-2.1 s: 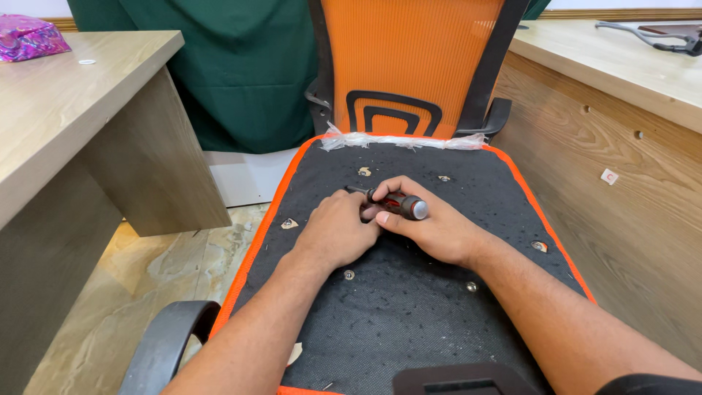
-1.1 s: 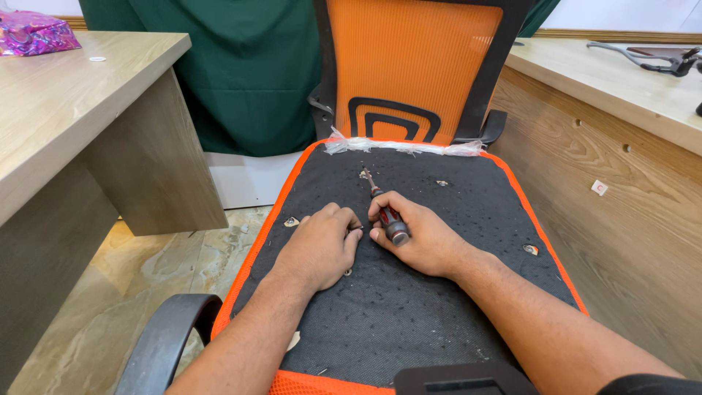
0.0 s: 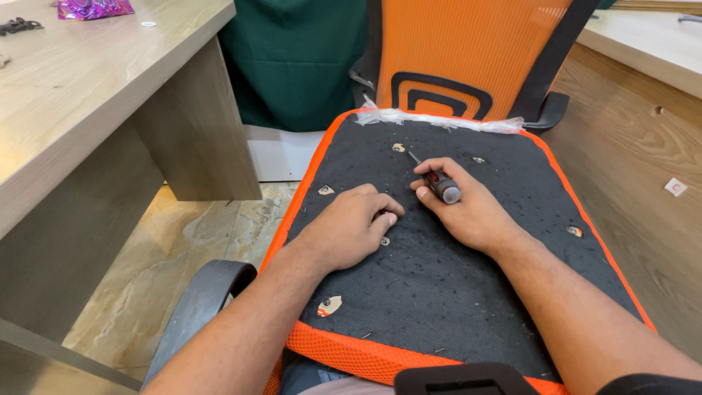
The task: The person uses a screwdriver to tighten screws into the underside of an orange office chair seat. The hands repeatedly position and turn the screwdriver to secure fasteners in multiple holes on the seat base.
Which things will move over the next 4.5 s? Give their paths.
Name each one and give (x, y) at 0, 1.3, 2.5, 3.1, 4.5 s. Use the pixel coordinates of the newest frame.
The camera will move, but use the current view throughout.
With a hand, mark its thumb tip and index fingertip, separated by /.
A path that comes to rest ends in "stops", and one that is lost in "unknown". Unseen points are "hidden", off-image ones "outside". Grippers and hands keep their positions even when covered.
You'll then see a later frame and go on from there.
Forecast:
red and black screwdriver: (433, 178) (473, 173) (478, 180) (471, 155) (399, 150)
small black screw: (383, 213) (397, 232) (392, 229) stops
left hand: (393, 218)/(399, 214) (402, 246)/(395, 241) (395, 237)/(395, 228) (395, 239)/(393, 230) (399, 241)/(381, 210)
right hand: (419, 192)/(421, 175) (481, 148)/(462, 165) (487, 147)/(473, 155) (465, 143)/(475, 115) (384, 204)/(384, 201)

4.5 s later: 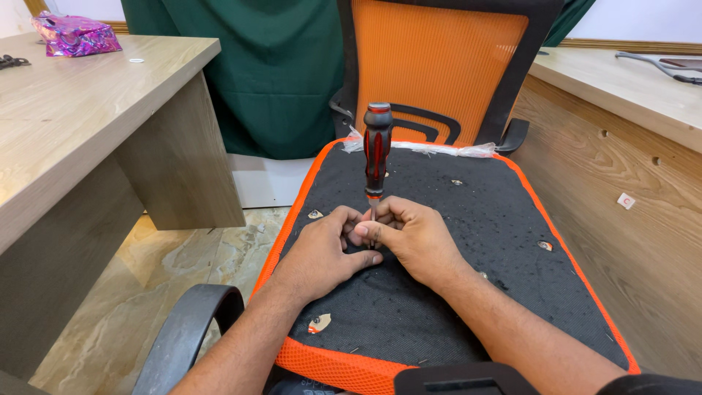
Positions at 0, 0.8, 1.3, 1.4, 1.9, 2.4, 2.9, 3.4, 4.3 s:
red and black screwdriver: (375, 176) (375, 173) (381, 177) (378, 176) (385, 180) (386, 184) (385, 179) (398, 181) (391, 180)
left hand: (381, 261)/(362, 233) (378, 265)/(360, 243) stops
right hand: (365, 227)/(365, 225) (363, 225)/(361, 224) (368, 226)/(368, 221) (364, 223)/(366, 218) (370, 226)/(373, 219) (367, 231)/(367, 225) (369, 223)/(364, 221) (379, 220)/(367, 220) (371, 223)/(367, 222)

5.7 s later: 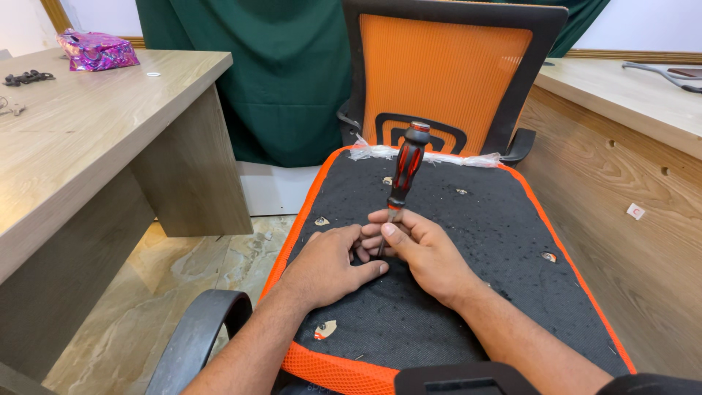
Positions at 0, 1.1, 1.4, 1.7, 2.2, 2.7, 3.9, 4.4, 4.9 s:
red and black screwdriver: (400, 189) (385, 190) (395, 193) stops
left hand: (385, 270)/(372, 251) (379, 273)/(367, 255) (367, 262)/(364, 243) (355, 257)/(369, 238) (354, 259)/(365, 240) (354, 257)/(367, 239) (352, 259)/(369, 234) stops
right hand: (389, 226)/(372, 220) (378, 235)/(373, 228) (387, 230)/(367, 220) (370, 232)/(368, 231) (375, 232)/(365, 230) (384, 231)/(368, 226) (372, 237)/(372, 238) stops

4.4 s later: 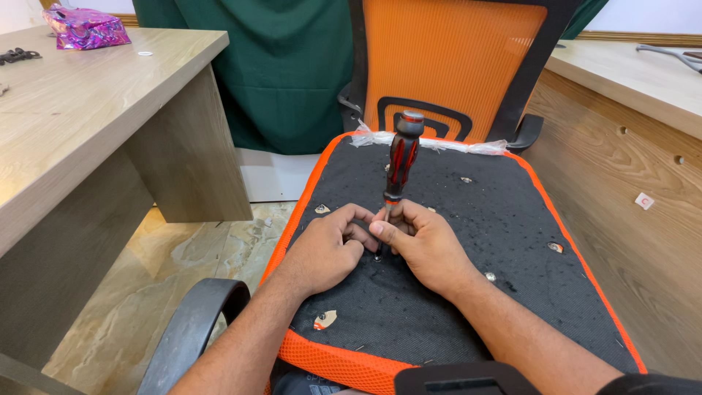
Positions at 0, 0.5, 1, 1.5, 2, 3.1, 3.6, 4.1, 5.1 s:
red and black screwdriver: (396, 181) (395, 181) (395, 184) (397, 182) (385, 185) (405, 180) (409, 187) (424, 185) (407, 190)
left hand: (354, 247)/(371, 223) (355, 246)/(373, 223) (354, 245)/(373, 226) (354, 245)/(371, 226) (383, 251)/(374, 242) (380, 259)/(375, 251) (381, 258)/(373, 253) stops
right hand: (375, 225)/(375, 228) (380, 226)/(372, 224) (385, 224)/(371, 223) (385, 221)/(370, 222) (378, 220)/(369, 215) (397, 181)/(394, 162) (399, 176)/(403, 176) (410, 143)/(422, 163) (390, 137)/(398, 160)

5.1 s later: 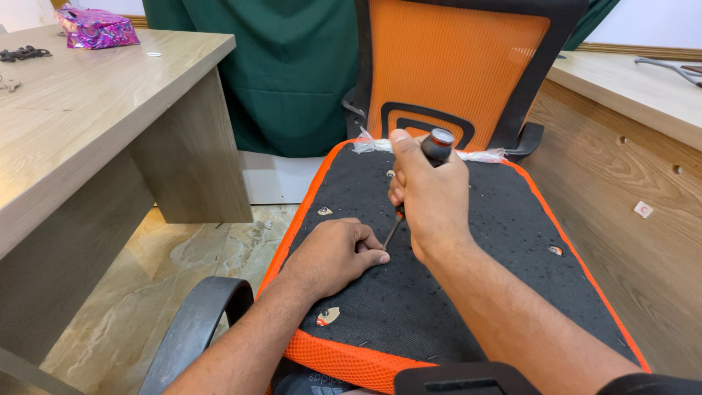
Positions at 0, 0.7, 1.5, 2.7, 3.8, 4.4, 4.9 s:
red and black screwdriver: (415, 190) (411, 187) (417, 188) (426, 193) (595, 197) (590, 195) (572, 194)
left hand: (386, 260)/(374, 256) (388, 260)/(374, 255) (387, 261)/(376, 255) (382, 258)/(374, 254) (503, 295)/(493, 261) (501, 283)/(503, 259) (469, 250)/(468, 235)
right hand: (399, 136)/(406, 160) (399, 132)/(409, 158) (406, 136)/(417, 166) (429, 131)/(434, 152) (668, 167)/(603, 179) (660, 169)/(608, 177) (628, 157)/(589, 166)

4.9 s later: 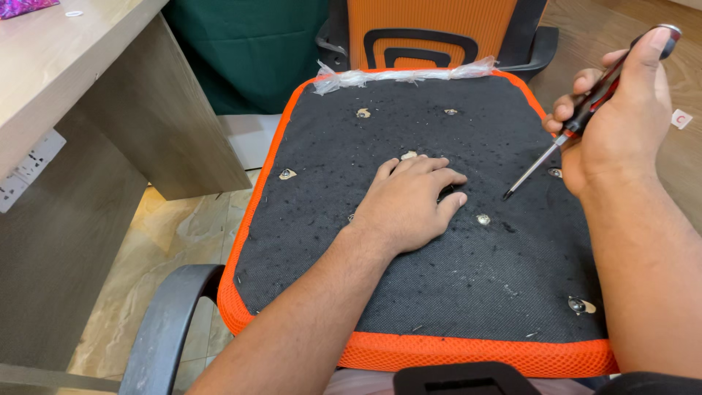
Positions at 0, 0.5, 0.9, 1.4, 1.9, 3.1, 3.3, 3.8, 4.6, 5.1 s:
red and black screwdriver: (587, 110) (559, 116) (555, 114) (542, 124) (513, 127) (523, 126) (521, 124) (519, 125) (528, 127) (549, 135)
small black screw: (448, 191) (454, 206) (455, 213) (486, 213) (483, 215) (482, 214) hidden hidden hidden hidden
left hand: (459, 197)/(458, 178) (471, 223)/(466, 210) (483, 227)/(478, 218) (492, 223)/(483, 217) (503, 203)/(496, 195) (498, 201)/(499, 188) (500, 202)/(496, 180) (503, 205)/(501, 178) (502, 211)/(497, 204) (504, 214)/(497, 204)
right hand: (665, 47)/(610, 69) (627, 61)/(573, 74) (624, 58)/(565, 63) (610, 66)/(540, 78) (564, 89)/(496, 102) (499, 169)/(478, 172) (497, 170)/(473, 173) (504, 169)/(475, 172) stops

